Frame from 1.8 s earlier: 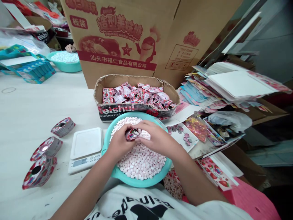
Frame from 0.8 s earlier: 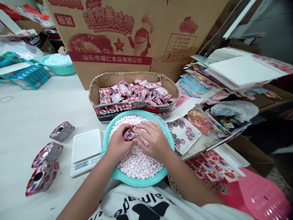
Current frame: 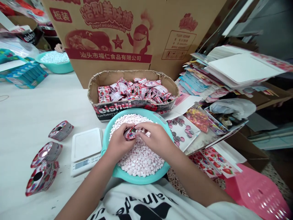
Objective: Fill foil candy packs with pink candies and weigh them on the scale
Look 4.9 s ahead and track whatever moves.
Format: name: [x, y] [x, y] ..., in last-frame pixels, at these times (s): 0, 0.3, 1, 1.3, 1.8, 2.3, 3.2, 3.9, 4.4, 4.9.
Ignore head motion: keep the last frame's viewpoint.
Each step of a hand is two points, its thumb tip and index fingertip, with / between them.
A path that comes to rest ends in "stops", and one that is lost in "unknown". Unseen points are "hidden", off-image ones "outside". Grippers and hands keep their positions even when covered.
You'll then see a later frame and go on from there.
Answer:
red and pink foil candy pack: [130, 133] [130, 134] [130, 132] [112, 125] [81, 142] [84, 143] [84, 139] [25, 143] [37, 139] [37, 139]
left hand: [136, 137]/[136, 127] [134, 137]/[134, 127] [135, 135]/[133, 125] [119, 130]/[111, 119] [76, 146]/[64, 137] [21, 194]/outside [85, 141]/[84, 131] [32, 142]/[14, 137] unknown
right hand: [138, 132]/[133, 129] [138, 133]/[133, 128] [144, 138]/[142, 139] [145, 139]/[145, 142] [136, 139]/[137, 128] [136, 148]/[136, 129] [135, 146]/[134, 130] [136, 146]/[134, 131] [138, 154]/[131, 122] [136, 148]/[136, 131]

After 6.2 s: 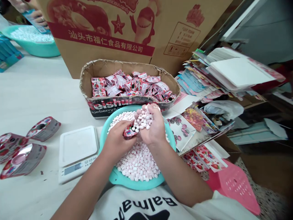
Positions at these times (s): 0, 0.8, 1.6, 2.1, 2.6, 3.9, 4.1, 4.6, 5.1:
red and pink foil candy pack: [131, 130] [132, 131] [133, 132] [131, 130] [129, 129] [138, 131] [137, 134] [110, 118] [72, 142]
handful of pink candies: [144, 120] [143, 120] [141, 129] hidden hidden hidden hidden hidden hidden
single pink candy: hidden hidden hidden hidden hidden [69, 149] [69, 149] [65, 150] outside
left hand: [134, 135]/[137, 123] [133, 135]/[136, 125] [135, 134]/[137, 123] [135, 134]/[136, 123] [136, 132]/[137, 122] [136, 139]/[137, 118] [112, 143]/[115, 120] [63, 152]/[67, 150] outside/[4, 219]
right hand: [148, 105]/[152, 107] [157, 106]/[148, 109] [146, 139]/[139, 137] [144, 142]/[136, 135] [147, 138]/[141, 125] [141, 137]/[136, 122] [142, 139]/[134, 129] [107, 128]/[102, 117] [66, 154]/[50, 141]

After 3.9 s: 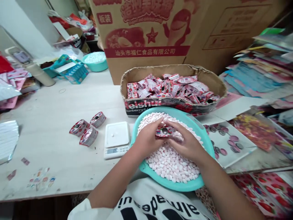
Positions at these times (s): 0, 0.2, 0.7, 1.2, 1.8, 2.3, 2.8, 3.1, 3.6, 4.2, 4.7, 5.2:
red and pink foil candy pack: [166, 131] [164, 135] [141, 116] [113, 131] stops
single pink candy: [113, 135] [113, 135] [109, 136] [80, 168] [160, 152] hidden hidden hidden hidden hidden hidden hidden
left hand: [163, 138]/[166, 118] [142, 136]/[146, 117] [108, 137]/[109, 136] [82, 170]/[84, 164] [161, 154]/[161, 150] [154, 153]/[156, 156] [158, 151]/[160, 150] [146, 142]/[151, 140] [112, 129]/[113, 126] [118, 136]/[117, 127] [158, 156]/[159, 151] [159, 155]/[163, 151]
right hand: [169, 137]/[164, 122] [170, 139]/[162, 128] [139, 123]/[136, 114] [111, 138]/[103, 127] [166, 150]/[167, 148] [167, 149]/[162, 147] [167, 147]/[165, 148] [166, 144]/[163, 146] [165, 143]/[163, 144] stops

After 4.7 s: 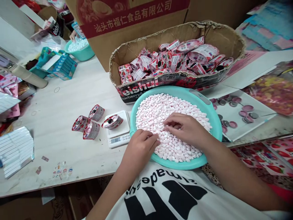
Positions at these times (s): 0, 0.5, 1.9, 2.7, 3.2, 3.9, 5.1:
left hand: [158, 141]/[159, 136] [158, 140]/[162, 136] [86, 125]/[88, 121] [152, 141]/[151, 141] [149, 139]/[149, 142] [149, 133]/[149, 135] [107, 120]/[110, 121]

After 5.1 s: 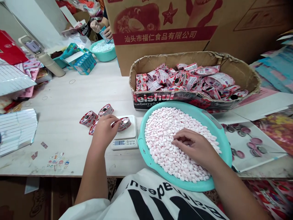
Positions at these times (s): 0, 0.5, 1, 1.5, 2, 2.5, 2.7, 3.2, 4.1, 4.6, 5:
red and pink foil candy pack: [122, 124] [122, 124] [122, 124] [142, 116] [137, 115] [125, 122] stops
left hand: [120, 120]/[121, 122] [82, 120]/[79, 115] [101, 120]/[101, 115] [137, 120]/[142, 110] [138, 120]/[139, 110] [131, 128]/[129, 117] [163, 156]/[162, 146] [162, 154]/[160, 156] [131, 124]/[133, 124] [120, 121]/[121, 120] [116, 121]/[118, 119]

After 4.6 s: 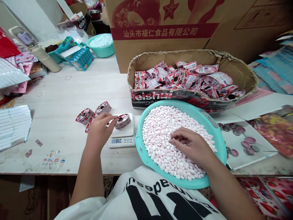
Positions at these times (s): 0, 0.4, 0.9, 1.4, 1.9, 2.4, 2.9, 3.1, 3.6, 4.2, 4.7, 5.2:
left hand: [117, 119]/[118, 118] [113, 119]/[115, 117] [115, 118]/[117, 116] [118, 118]/[119, 115] [135, 129]/[137, 123] [161, 157]/[158, 156] [161, 152]/[162, 153] [161, 152]/[164, 154] [118, 117]/[119, 113] [102, 115]/[101, 110] [63, 124]/[58, 118] [125, 125]/[124, 115]

